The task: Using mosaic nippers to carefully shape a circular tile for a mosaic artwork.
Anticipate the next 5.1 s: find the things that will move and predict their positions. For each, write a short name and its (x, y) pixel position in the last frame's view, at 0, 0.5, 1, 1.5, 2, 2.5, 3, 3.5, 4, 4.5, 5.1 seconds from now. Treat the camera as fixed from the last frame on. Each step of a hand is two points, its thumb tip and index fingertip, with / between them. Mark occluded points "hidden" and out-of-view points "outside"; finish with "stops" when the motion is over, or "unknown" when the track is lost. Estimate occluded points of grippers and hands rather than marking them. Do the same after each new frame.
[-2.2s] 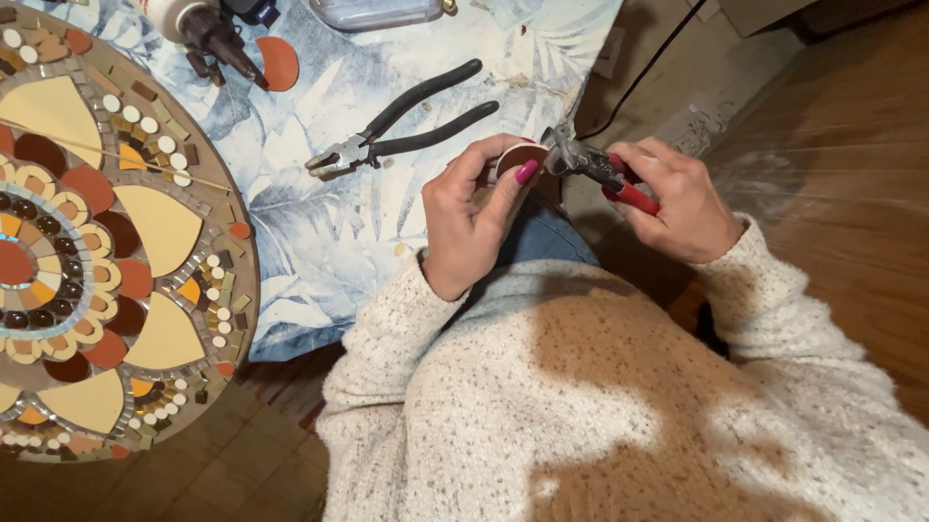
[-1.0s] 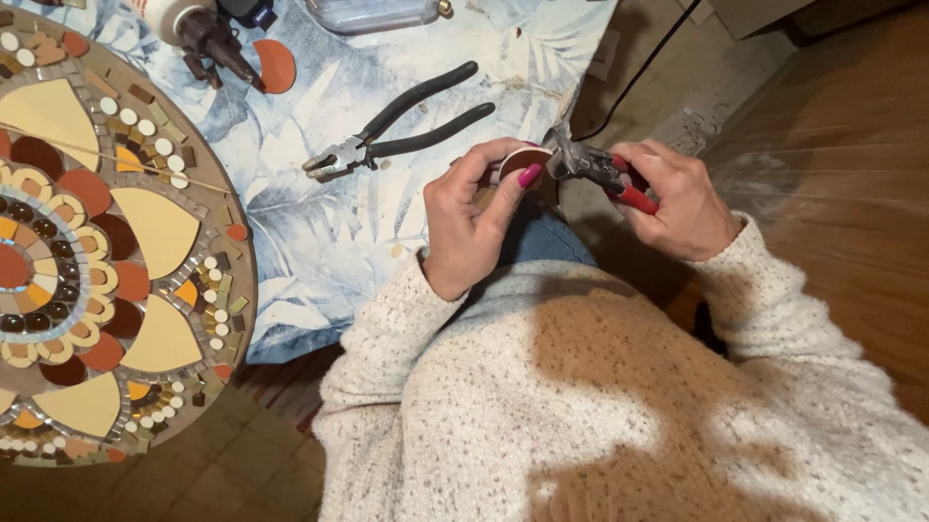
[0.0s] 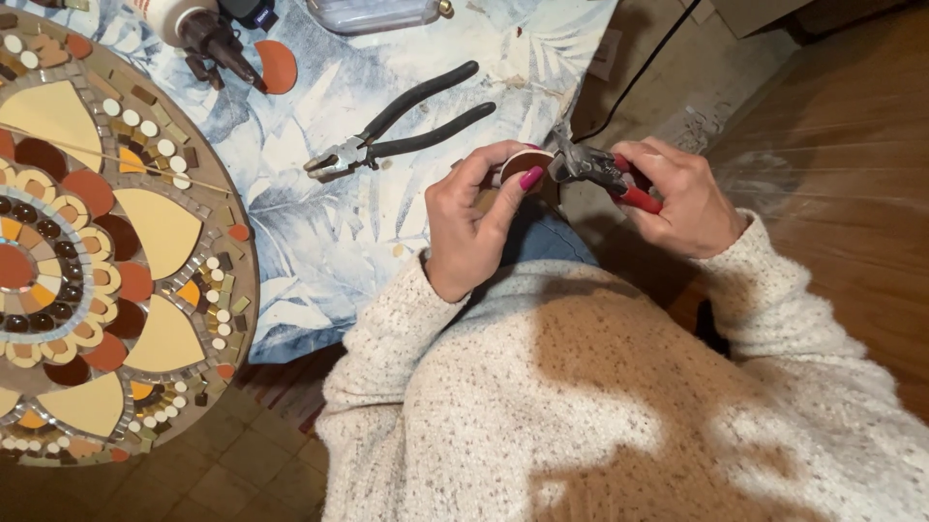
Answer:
red-handled mosaic nippers: (604, 170) (604, 171) (605, 174) (601, 177) (599, 181) (600, 185) (598, 185) (596, 187) (600, 189) (593, 192) (590, 194)
right hand: (613, 195)/(607, 156) (612, 199)/(608, 156) (626, 197)/(615, 166) (643, 194)/(613, 152) (640, 201)/(611, 154) (645, 200)/(614, 155) (641, 198)/(612, 151) (641, 205)/(606, 155) (647, 198)/(620, 160) (633, 211)/(604, 157) (622, 206)/(603, 157)

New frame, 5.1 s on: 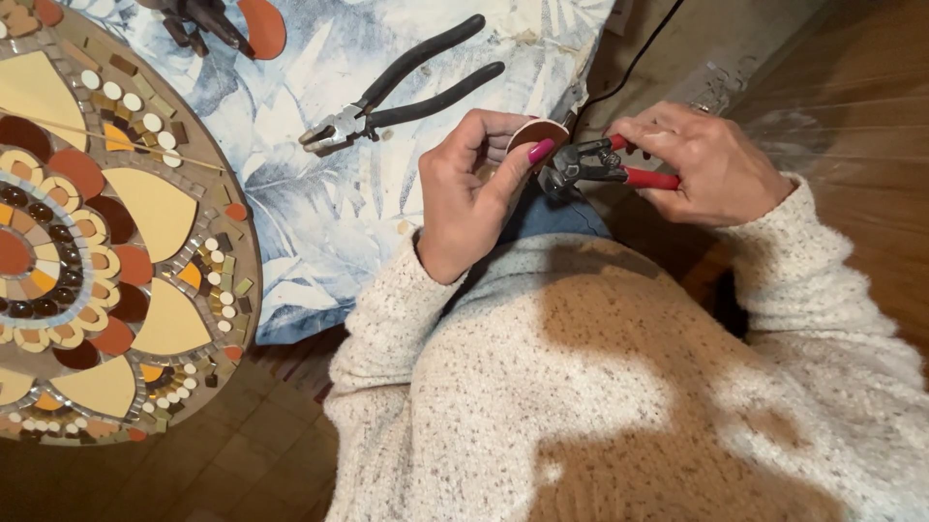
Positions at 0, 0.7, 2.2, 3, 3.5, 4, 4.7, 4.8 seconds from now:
right hand: (638, 174)/(618, 121) (651, 173)/(620, 119) (643, 180)/(619, 126) (647, 180)/(620, 123) (653, 176)/(624, 122) (663, 164)/(631, 127) (655, 176)/(619, 122) (659, 177)/(618, 121)

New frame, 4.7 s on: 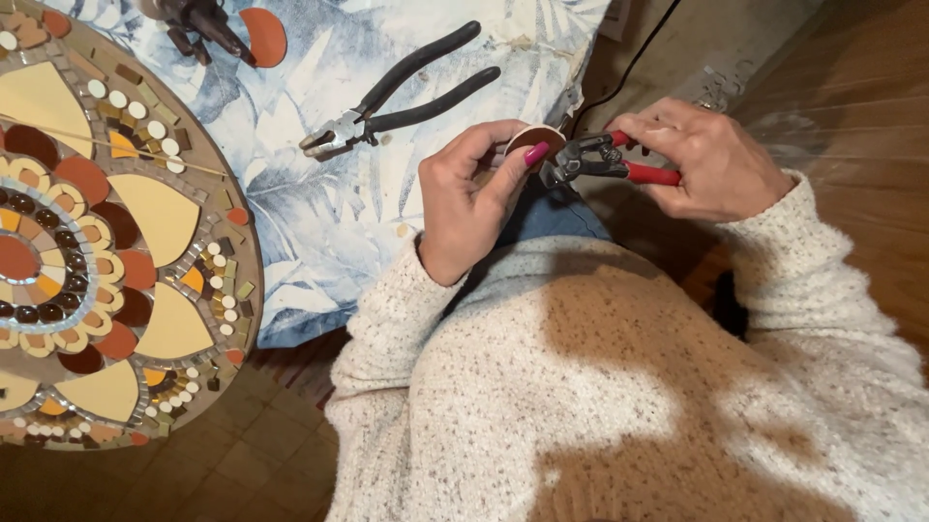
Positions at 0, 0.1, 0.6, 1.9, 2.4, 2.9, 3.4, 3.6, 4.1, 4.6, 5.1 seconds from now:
right hand: (652, 174)/(615, 121) (656, 175)/(614, 120) (652, 167)/(621, 115) (658, 164)/(626, 112) (662, 153)/(635, 129) (660, 161)/(621, 110) (661, 161)/(627, 113) (662, 156)/(631, 119) (663, 168)/(619, 113) (661, 150)/(629, 123) (661, 164)/(619, 111)

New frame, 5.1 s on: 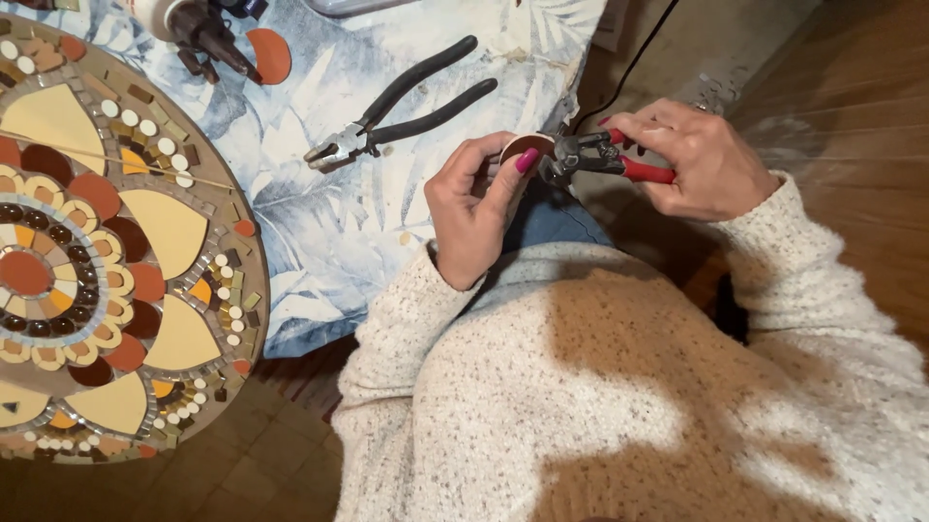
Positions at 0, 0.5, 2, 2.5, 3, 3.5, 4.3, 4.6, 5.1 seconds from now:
round brown ceramic tile: (527, 152) (530, 152) (530, 152) (527, 135) (530, 128) (526, 134) stops
red-handled mosaic nippers: (601, 154) (606, 155) (609, 153) (618, 135) (610, 139) stops
left hand: (529, 160)/(520, 139) (531, 159)/(523, 141) (528, 157)/(524, 138) (535, 139)/(526, 119) (533, 131)/(532, 110) (530, 135)/(529, 113) stops
right hand: (653, 170)/(610, 119) (653, 159)/(623, 129) (655, 162)/(627, 124) (629, 170)/(625, 115) (607, 161)/(609, 114) (614, 164)/(609, 125) (633, 162)/(622, 124) (624, 165)/(613, 124) (620, 168)/(611, 123)

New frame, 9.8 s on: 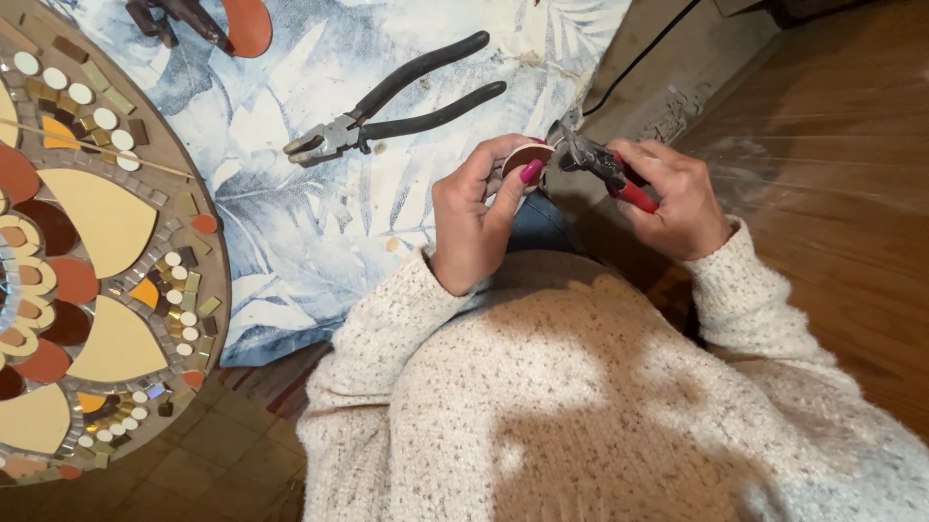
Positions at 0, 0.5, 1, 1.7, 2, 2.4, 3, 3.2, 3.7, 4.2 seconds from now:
round brown ceramic tile: (527, 162) (528, 164) (515, 155) (538, 150) (538, 152) stops
left hand: (532, 163)/(533, 140) (535, 165)/(536, 142) (522, 158)/(518, 126) (528, 171)/(520, 142) (531, 172)/(521, 147) stops
right hand: (611, 196)/(611, 149) (611, 201)/(608, 150) (620, 196)/(617, 145) (636, 211)/(607, 161) (634, 207)/(604, 154) (642, 199)/(608, 150) (652, 198)/(613, 149) (656, 200)/(615, 149) (657, 190)/(615, 154) (653, 199)/(612, 146)

